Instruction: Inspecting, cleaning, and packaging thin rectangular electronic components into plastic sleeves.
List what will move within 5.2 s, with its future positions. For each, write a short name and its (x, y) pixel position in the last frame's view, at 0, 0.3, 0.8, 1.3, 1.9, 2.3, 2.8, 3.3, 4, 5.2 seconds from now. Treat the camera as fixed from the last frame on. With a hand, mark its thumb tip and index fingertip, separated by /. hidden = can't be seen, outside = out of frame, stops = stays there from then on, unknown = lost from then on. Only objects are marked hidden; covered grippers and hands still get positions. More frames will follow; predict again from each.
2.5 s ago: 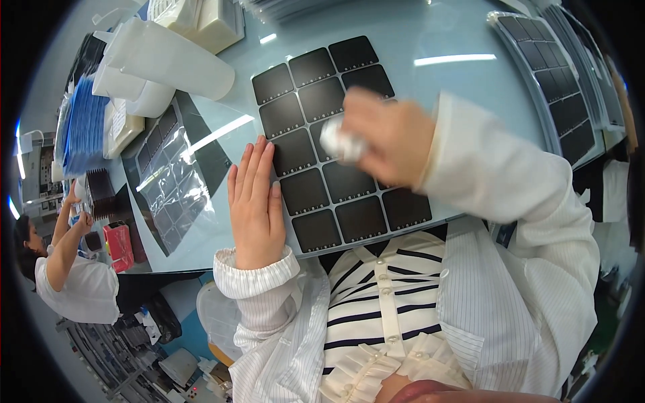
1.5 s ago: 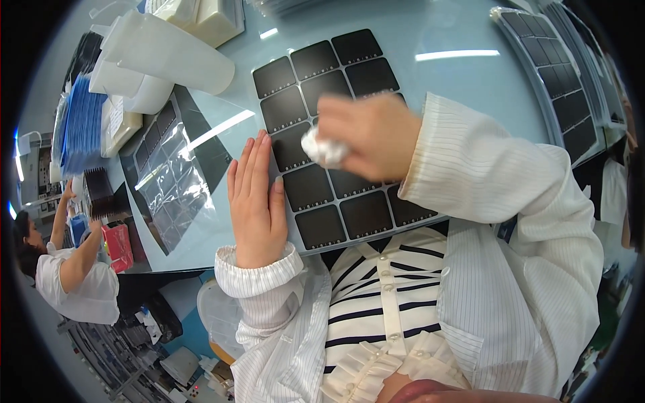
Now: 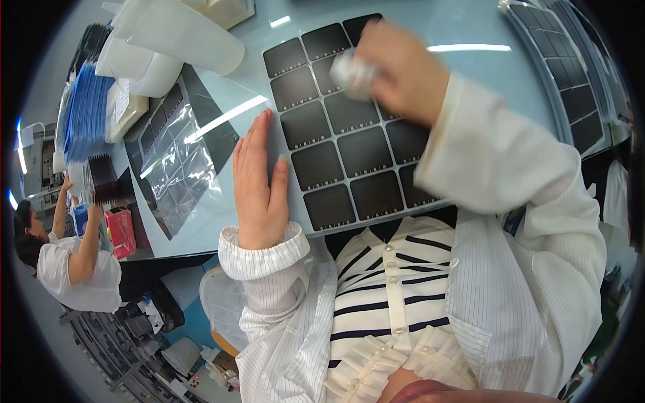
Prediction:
crumpled white wiping cloth: (353, 75) (314, 171) (305, 150) (316, 182) (308, 81) (289, 98) (282, 139) (312, 80) (312, 141) (298, 194)
left hand: (282, 161)/(265, 120) (273, 154)/(264, 112) (255, 153)/(238, 116) (254, 153)/(240, 119) (261, 152)/(247, 117) (251, 150)/(239, 121) (249, 152)/(238, 123) (247, 147)/(238, 120) (230, 152)/(237, 137) (240, 151)/(249, 137)
right hand: (361, 77)/(361, 65) (331, 159)/(326, 147) (321, 146)/(313, 133) (333, 167)/(328, 157) (305, 97)/(309, 80) (292, 120)/(295, 99) (285, 135)/(288, 117) (304, 93)/(316, 79) (315, 168)/(315, 144) (306, 193)/(304, 174)

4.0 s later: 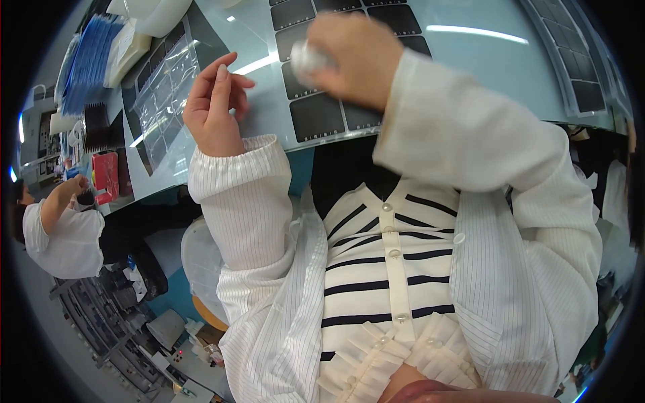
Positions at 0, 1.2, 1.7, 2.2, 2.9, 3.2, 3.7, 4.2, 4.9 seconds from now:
crumpled white wiping cloth: (309, 62) (289, 118) (328, 55) (356, 93) (424, 66) (417, 49) (378, 84) (441, 21) (383, 68)
clear sheet of dark rectangular panels: (348, 40) (348, 40) (348, 40) (348, 40) (348, 40) (348, 40) (348, 40) (335, 67) (335, 70)
left hand: (222, 67)/(233, 56) (233, 67)/(245, 56) (238, 62)/(248, 53) (237, 66)/(246, 55) (231, 124)/(245, 92) (234, 111)/(252, 83) (291, 113)/(274, 86) (262, 158)/(260, 120) (262, 158)/(252, 106)
right hand: (310, 91)/(312, 65) (298, 118)/(297, 95) (321, 79)/(330, 58) (363, 93)/(375, 70) (415, 81)/(430, 65) (412, 68)/(424, 50) (393, 80)/(398, 64) (435, 26)/(447, 16) (401, 86)/(396, 69)

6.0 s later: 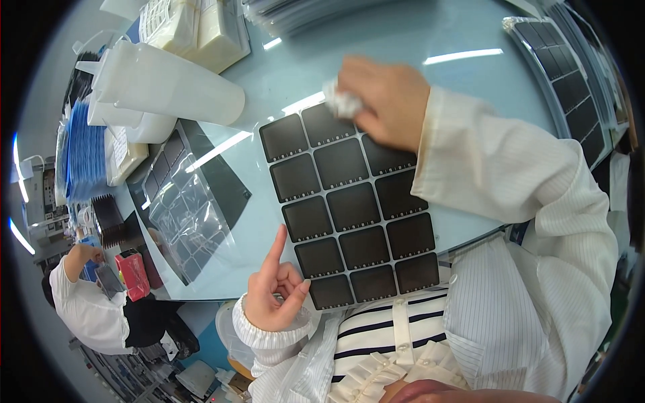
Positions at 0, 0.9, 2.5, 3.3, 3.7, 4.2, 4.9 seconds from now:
crumpled white wiping cloth: (343, 100) (378, 117) (307, 141) (277, 207) (359, 164) (476, 63) (476, 63)
clear sheet of dark rectangular panels: (353, 207) hidden (361, 202) (356, 194) (354, 204) (352, 209) (359, 207)
right hand: (351, 122)/(348, 103) (389, 125)/(385, 114) (337, 130)/(320, 121) (302, 185)/(290, 170) (381, 138)/(368, 128) (501, 74)/(499, 35) (439, 287)/(427, 290)

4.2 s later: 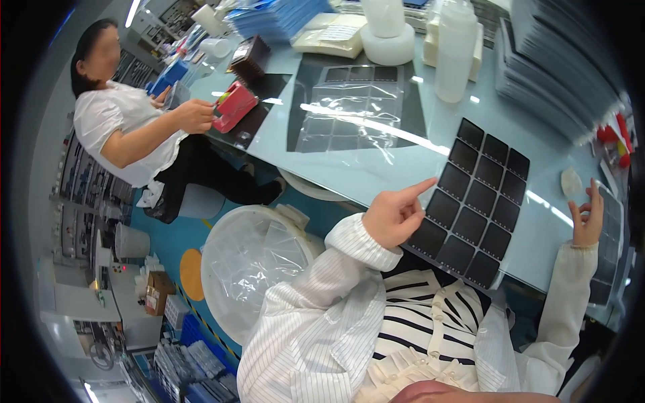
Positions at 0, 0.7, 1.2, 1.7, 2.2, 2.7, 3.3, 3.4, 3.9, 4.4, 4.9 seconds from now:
clear sheet of dark rectangular panels: (480, 198) (446, 218) (440, 229) (609, 249) (606, 239) (629, 236) stops
clear sheet of dark rectangular panels: hidden hidden hidden hidden hidden hidden hidden hidden (580, 263) (528, 265) (492, 234)
left hand: (417, 218)/(435, 183) (413, 269)/(431, 264) (404, 274)/(419, 268) (460, 206)/(464, 204) (459, 204)/(465, 200) (459, 205)/(467, 200) (460, 201)/(468, 197) (460, 201)/(469, 197) (471, 199)/(481, 190) (502, 224)/(518, 203) (456, 224)/(463, 190)
right hand: (575, 206)/(587, 182) (475, 304)/(461, 304) (475, 312)/(468, 316) (601, 313)/(595, 316) (605, 294)/(596, 304) unknown

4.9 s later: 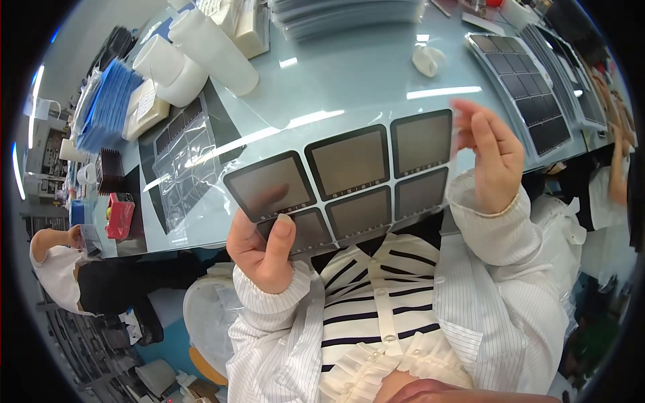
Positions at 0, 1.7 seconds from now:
clear sheet of dark rectangular panels: (353, 191) (389, 199)
left hand: (282, 222)/(270, 184) (289, 222)/(296, 231)
right hand: (467, 132)/(463, 110) (477, 172)/(485, 181)

